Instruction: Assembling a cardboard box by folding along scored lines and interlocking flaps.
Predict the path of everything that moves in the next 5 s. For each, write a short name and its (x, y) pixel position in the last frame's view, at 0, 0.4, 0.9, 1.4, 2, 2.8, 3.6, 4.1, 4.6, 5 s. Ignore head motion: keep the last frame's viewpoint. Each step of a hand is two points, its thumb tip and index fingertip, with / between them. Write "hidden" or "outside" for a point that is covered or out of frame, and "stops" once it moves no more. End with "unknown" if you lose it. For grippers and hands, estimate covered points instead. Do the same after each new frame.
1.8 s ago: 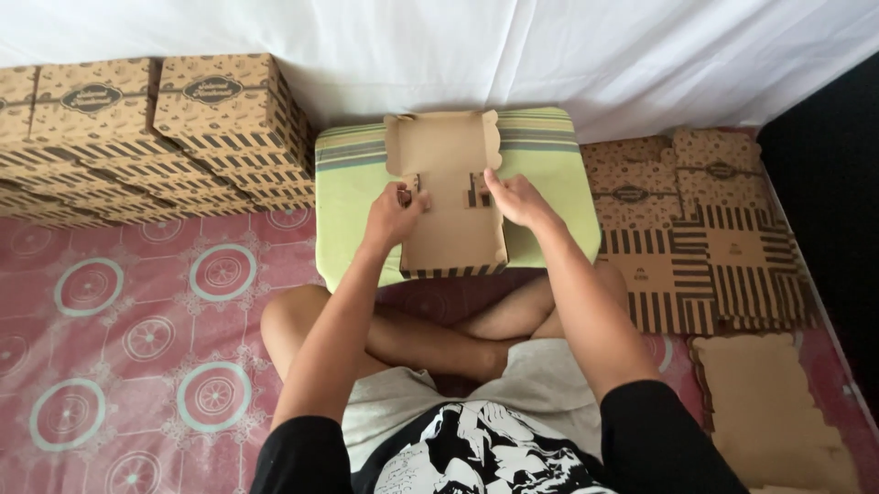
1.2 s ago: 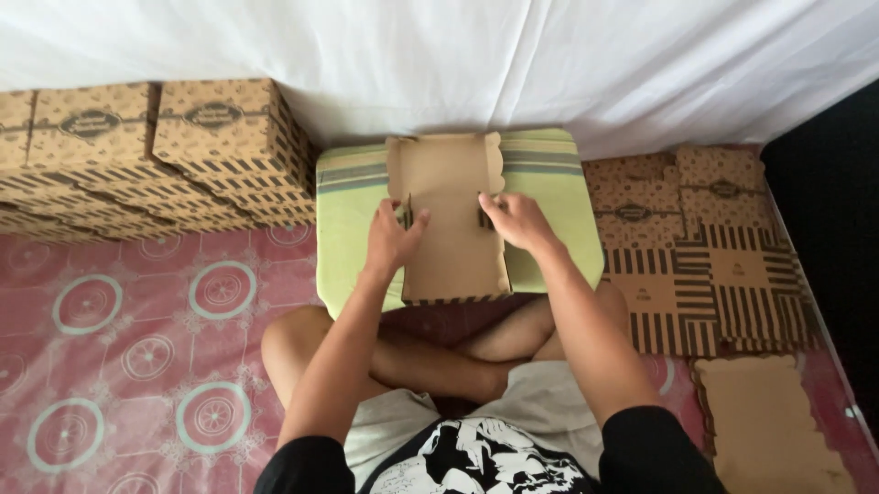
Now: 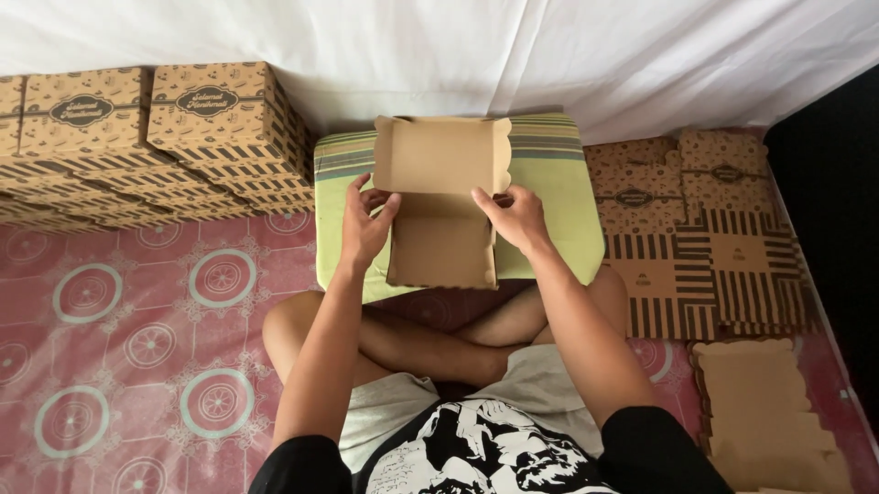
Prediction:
brown cardboard box with striped sides and scalloped lid: (442, 206) (441, 208) (418, 206) stops
left hand: (396, 197)/(365, 175) (391, 211)/(368, 185) (464, 204)/(459, 222) (458, 218)/(458, 214) (453, 218)/(458, 218) (453, 214)/(457, 217) (452, 214)/(457, 219) (456, 215)/(458, 217) (458, 217)/(458, 220) (464, 220)/(461, 219)
right hand: (474, 195)/(498, 212) (488, 215)/(499, 222) (458, 234)/(481, 226) (474, 220)/(487, 201) (469, 219)/(481, 204) (471, 219)/(483, 205) stops

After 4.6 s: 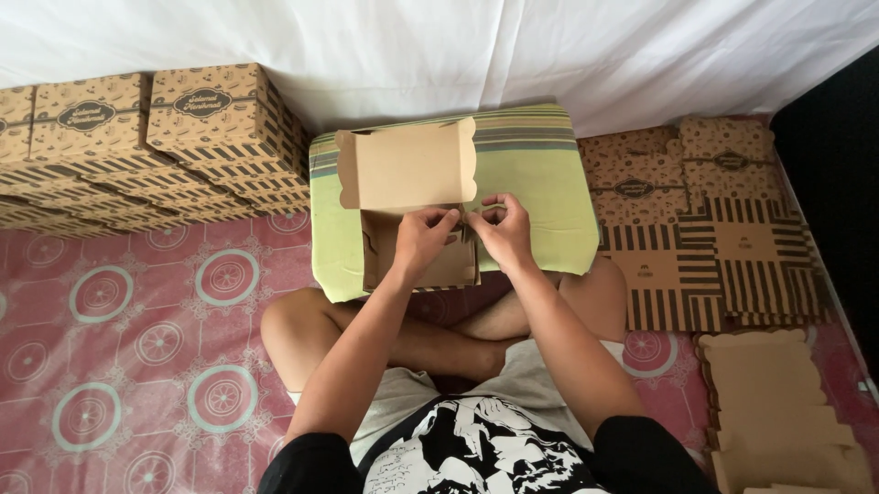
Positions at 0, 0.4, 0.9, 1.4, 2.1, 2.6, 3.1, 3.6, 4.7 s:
brown cardboard box with striped sides and scalloped lid: (412, 206) (413, 206) (415, 207) (418, 207) (417, 207) (416, 205) (432, 210) (453, 199) (448, 193)
left hand: (455, 213)/(455, 216) (461, 216)/(459, 215) (465, 220)/(458, 215) (469, 223)/(465, 216) (458, 221)/(458, 219) (454, 236)/(458, 212) (402, 234)/(386, 221) (439, 266)/(418, 247) (437, 260)/(407, 241)
right hand: (470, 217)/(482, 206) (466, 217)/(481, 206) (472, 216)/(483, 206) (474, 217)/(486, 205) (478, 218)/(485, 210) (484, 225)/(481, 210) (481, 213)/(483, 202) (504, 189)/(508, 190) (420, 226)/(422, 216)

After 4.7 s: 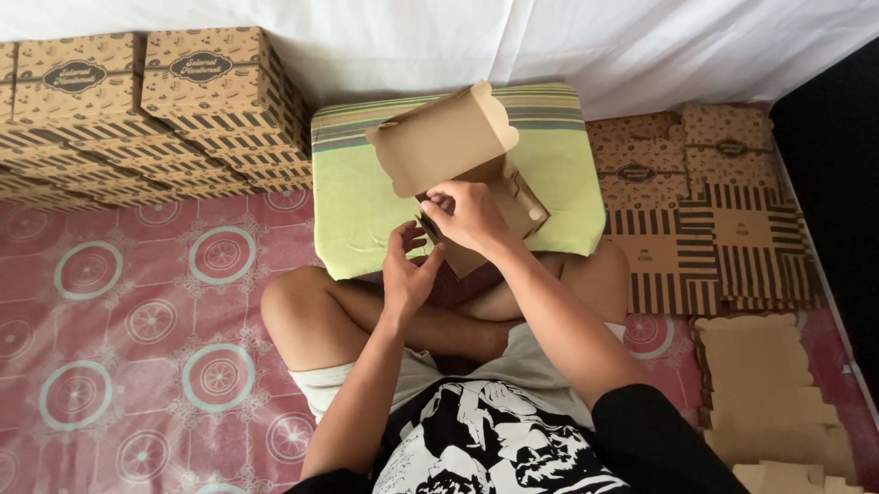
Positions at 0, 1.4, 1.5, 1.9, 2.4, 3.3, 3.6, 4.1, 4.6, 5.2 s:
brown cardboard box with striped sides and scalloped lid: (457, 174) (477, 196) stops
left hand: (444, 244)/(412, 223) (416, 235)/(382, 214) (416, 236)/(384, 216) (425, 228)/(384, 218) (422, 230)/(386, 221) (424, 228)/(394, 224) (427, 231)/(395, 229) (424, 230)/(392, 227) (425, 231)/(396, 229) (429, 233)/(401, 230)
right hand: (428, 207)/(430, 197) (441, 226)/(434, 214) (442, 227)/(434, 215) (437, 232)/(431, 219) (436, 235)/(430, 222) (435, 235)/(426, 223) (437, 236)/(429, 224) (437, 239)/(429, 226) (439, 238)/(430, 229) (439, 243)/(432, 233)

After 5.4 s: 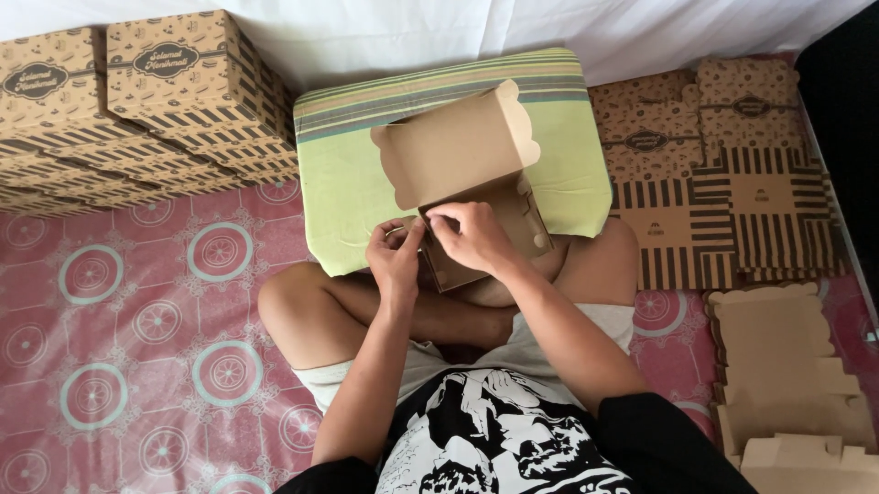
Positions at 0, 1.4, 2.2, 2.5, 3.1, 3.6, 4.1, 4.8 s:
brown cardboard box with striped sides and scalloped lid: (468, 187) (431, 185) (430, 189) (433, 182) (441, 187) (432, 186) stops
left hand: (422, 221)/(406, 222) (377, 206)/(374, 194) (375, 216)/(365, 202) (378, 207)/(377, 189) (392, 194)/(390, 188) (381, 197)/(382, 192) (364, 199)/(364, 194) (433, 181)/(413, 138)
right hand: (434, 221)/(427, 217) (517, 208)/(527, 203) (489, 202)/(501, 181) (501, 186)/(497, 178) (492, 180)/(483, 177) (483, 177)/(479, 168) (533, 108)/(531, 110) (483, 105)/(492, 62)

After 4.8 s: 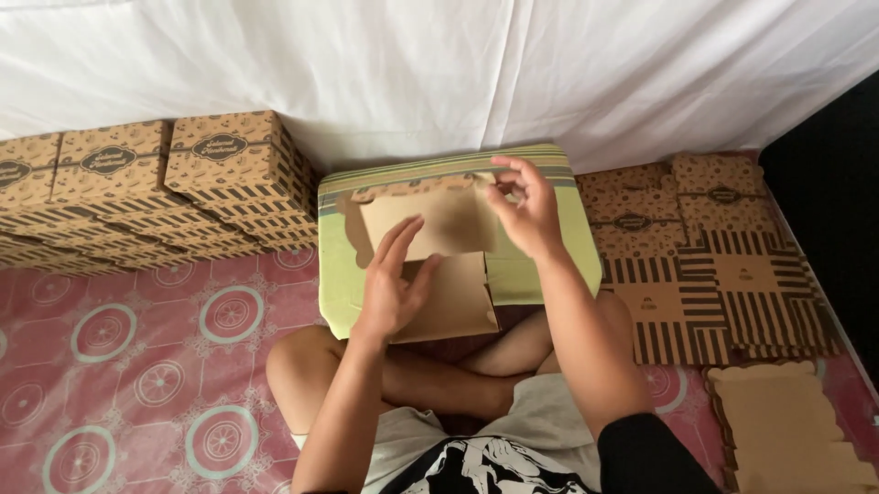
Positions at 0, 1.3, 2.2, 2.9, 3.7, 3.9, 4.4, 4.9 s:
brown cardboard box with striped sides and scalloped lid: (437, 254) (436, 277) (435, 282) (456, 247) (453, 238) (455, 246) (468, 262) (476, 260)
left hand: (439, 257)/(422, 220) (435, 250)/(435, 251) (445, 254)/(435, 279) (402, 233)/(354, 214) (392, 201)/(379, 184) (413, 212)/(409, 198) (422, 240)/(423, 236) (431, 248)/(431, 245)
right hand: (484, 191)/(492, 156) (449, 269)/(452, 230) (445, 271)/(442, 242) (512, 197)/(504, 167) (455, 270)/(452, 257) (446, 242)/(451, 216) (450, 240)/(448, 244) (446, 251)/(449, 248)

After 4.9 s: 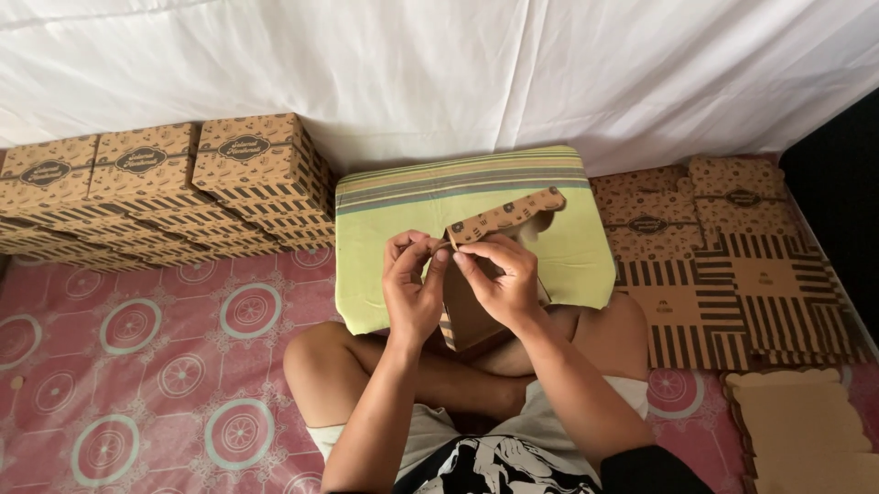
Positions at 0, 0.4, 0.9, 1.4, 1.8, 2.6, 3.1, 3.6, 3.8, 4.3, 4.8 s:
brown cardboard box with striped sides and scalloped lid: (488, 263) (489, 264) (493, 268) (495, 268) (496, 265) (501, 267) (480, 257) (469, 256) stops
left hand: (443, 250)/(443, 247) (446, 251)/(448, 251) (452, 257)/(453, 255) (456, 271)/(453, 254) (458, 266)/(448, 250) (461, 271)/(454, 255) (426, 272)/(426, 258) (423, 259)/(417, 248) (422, 260)/(417, 247) (408, 246)/(411, 237) (418, 239)/(405, 212)
right hand: (458, 253)/(461, 250) (458, 256)/(460, 255) (462, 260)/(463, 258) (454, 263)/(461, 267) (469, 253)/(466, 257) (449, 268)/(456, 273) (547, 200)/(547, 182) (507, 232)/(506, 233) (509, 239)/(510, 244) (526, 224)/(520, 223) (530, 220)/(526, 191)

